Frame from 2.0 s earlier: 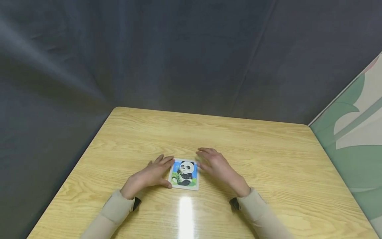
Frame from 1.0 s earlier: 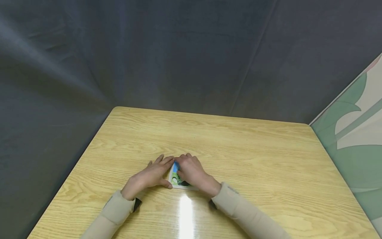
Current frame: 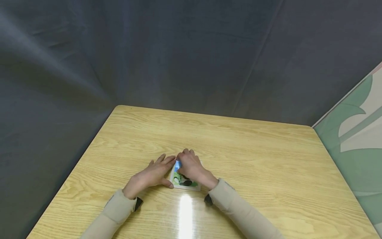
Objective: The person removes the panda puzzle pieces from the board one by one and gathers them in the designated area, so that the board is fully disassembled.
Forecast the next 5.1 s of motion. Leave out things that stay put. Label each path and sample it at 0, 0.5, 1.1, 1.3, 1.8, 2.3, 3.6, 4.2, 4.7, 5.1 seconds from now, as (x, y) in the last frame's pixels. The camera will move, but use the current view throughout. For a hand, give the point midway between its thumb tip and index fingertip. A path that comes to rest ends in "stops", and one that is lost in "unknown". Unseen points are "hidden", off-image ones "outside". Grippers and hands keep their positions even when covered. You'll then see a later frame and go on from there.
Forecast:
blue sky corner puzzle piece: (178, 165) (178, 164) (207, 154) (209, 154) stops
panda face puzzle piece: (187, 166) (187, 166) (187, 166) (187, 166) (187, 166) (185, 165) (199, 154) (226, 155) stops
right hand: (181, 167) (182, 164) (211, 156) (214, 157) (194, 165) (193, 169) (207, 156) (232, 158) (201, 167) (199, 170)

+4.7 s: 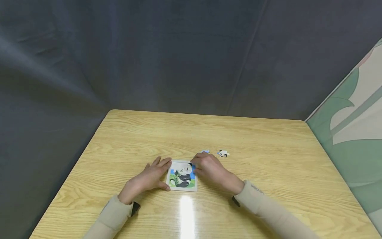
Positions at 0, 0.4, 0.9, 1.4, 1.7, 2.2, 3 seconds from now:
panda ear and sky puzzle piece: (192, 166) (192, 168) (192, 167) (191, 166) (191, 166) (191, 166) (239, 150)
right hand: (197, 167) (195, 170) (198, 172) (199, 172) (196, 170) (195, 167) (244, 150)

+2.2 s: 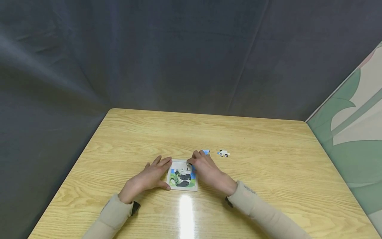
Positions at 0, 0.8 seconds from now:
panda ear and sky puzzle piece: (191, 165) (239, 150)
right hand: (195, 167) (245, 150)

